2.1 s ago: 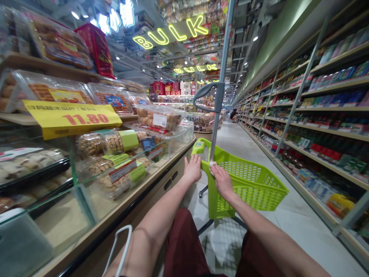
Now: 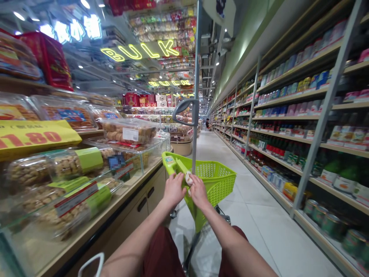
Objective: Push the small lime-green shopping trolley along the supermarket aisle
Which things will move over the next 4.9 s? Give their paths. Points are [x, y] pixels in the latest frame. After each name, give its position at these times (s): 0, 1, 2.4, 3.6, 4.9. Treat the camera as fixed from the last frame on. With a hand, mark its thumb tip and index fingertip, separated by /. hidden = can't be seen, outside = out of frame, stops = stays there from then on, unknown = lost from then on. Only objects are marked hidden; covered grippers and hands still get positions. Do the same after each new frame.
crumpled white wipe: [189, 178] [193, 178] [210, 168] [216, 170] [216, 172]
left hand: [183, 188]/[184, 175] [192, 182]/[189, 174] [201, 181]/[195, 169] [193, 185]/[191, 170] [197, 182]/[196, 168]
right hand: [194, 187]/[188, 175] [199, 180]/[194, 173] [211, 179]/[207, 170] [219, 182]/[213, 172] [220, 179]/[217, 170]

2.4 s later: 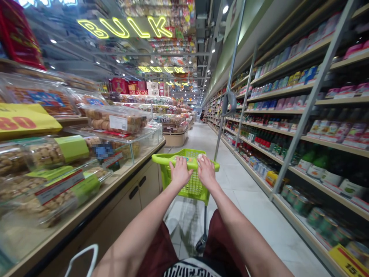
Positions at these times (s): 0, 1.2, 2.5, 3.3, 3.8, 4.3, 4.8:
crumpled white wipe: [201, 157] [206, 158] [206, 160] [195, 160] [179, 159] [164, 156] [166, 156]
left hand: [191, 169]/[186, 158] [183, 173]/[182, 158] [188, 169]/[186, 157] [195, 166]/[196, 156] [179, 164]/[180, 156] [165, 160]/[165, 153] [167, 161]/[168, 154]
right hand: [201, 167]/[197, 158] [208, 169]/[204, 160] [210, 167]/[207, 158] [208, 170]/[208, 160] [200, 171]/[199, 160] [203, 170]/[202, 160] [207, 169]/[205, 159]

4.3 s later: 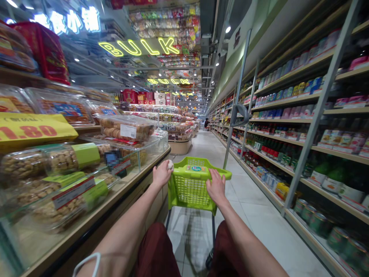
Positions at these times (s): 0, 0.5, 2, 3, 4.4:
crumpled white wipe: [170, 165] [173, 165] [190, 167] [205, 168] [208, 169]
left hand: [171, 169]/[171, 162] [173, 170]/[174, 162] [188, 174]/[191, 165] [202, 178]/[205, 166] [184, 173]/[183, 169]
right hand: [210, 180]/[208, 170] [213, 179]/[212, 169] [210, 180]/[209, 171] [205, 174]/[206, 165] [212, 178]/[207, 168]

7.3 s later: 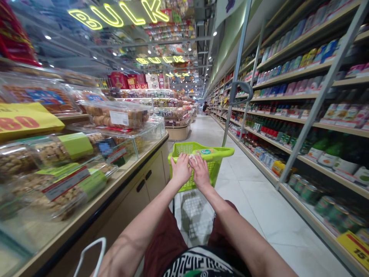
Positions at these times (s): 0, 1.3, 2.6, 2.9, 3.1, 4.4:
crumpled white wipe: [191, 158] [204, 153] [213, 152] [207, 152] [194, 155] [167, 157]
left hand: [190, 166]/[191, 157] [192, 171]/[196, 158] [188, 169]/[188, 155] [188, 170]/[187, 156] [187, 170]/[187, 156] [167, 166]/[164, 153]
right hand: [198, 169]/[191, 159] [208, 164]/[202, 155] [216, 164]/[212, 151] [208, 164]/[204, 152] [198, 166]/[191, 155] [170, 167]/[164, 160]

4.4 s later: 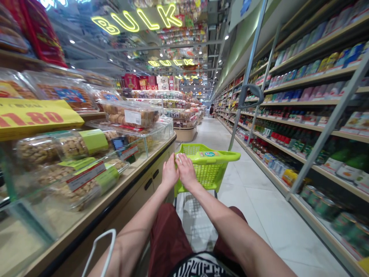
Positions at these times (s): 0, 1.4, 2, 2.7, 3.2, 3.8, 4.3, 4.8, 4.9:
crumpled white wipe: [178, 157] [196, 158] [187, 158] [196, 158] [187, 155] [194, 153] [191, 154] [181, 155] [184, 156]
left hand: [177, 166]/[175, 153] [196, 161]/[195, 153] [185, 164]/[188, 152] [193, 162]/[197, 153] [184, 161]/[187, 151] [191, 158]/[196, 151] [188, 160]/[192, 151] [180, 158]/[182, 151] [183, 158]/[184, 152]
right hand: [180, 168]/[175, 160] [201, 171]/[198, 156] [209, 169]/[208, 155] [207, 168]/[205, 155] [208, 169]/[206, 157] [208, 167]/[205, 154] [204, 169]/[203, 155] stops

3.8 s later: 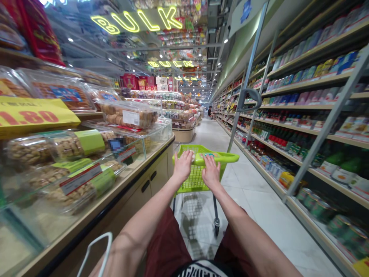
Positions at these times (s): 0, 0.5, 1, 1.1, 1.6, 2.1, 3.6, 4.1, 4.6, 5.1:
crumpled white wipe: [193, 156] [190, 157] [179, 157] [183, 158] [185, 160] [189, 159] [212, 165] [221, 163] [217, 163] [213, 165]
left hand: [189, 161]/[194, 154] [187, 163]/[191, 154] [179, 161]/[180, 153] [181, 161]/[182, 154] [183, 163]/[186, 156] [188, 162]/[190, 156] [210, 171]/[215, 162] [218, 169]/[222, 162] [213, 166]/[218, 162] [209, 169]/[213, 162]
right hand: [206, 170]/[203, 157] [203, 173]/[202, 158] [205, 173]/[204, 159] [205, 173]/[204, 159] [206, 173]/[204, 159] [211, 168]/[215, 157] [240, 169]/[237, 162] [227, 168]/[224, 162] [229, 169]/[226, 162] [235, 168]/[233, 162]

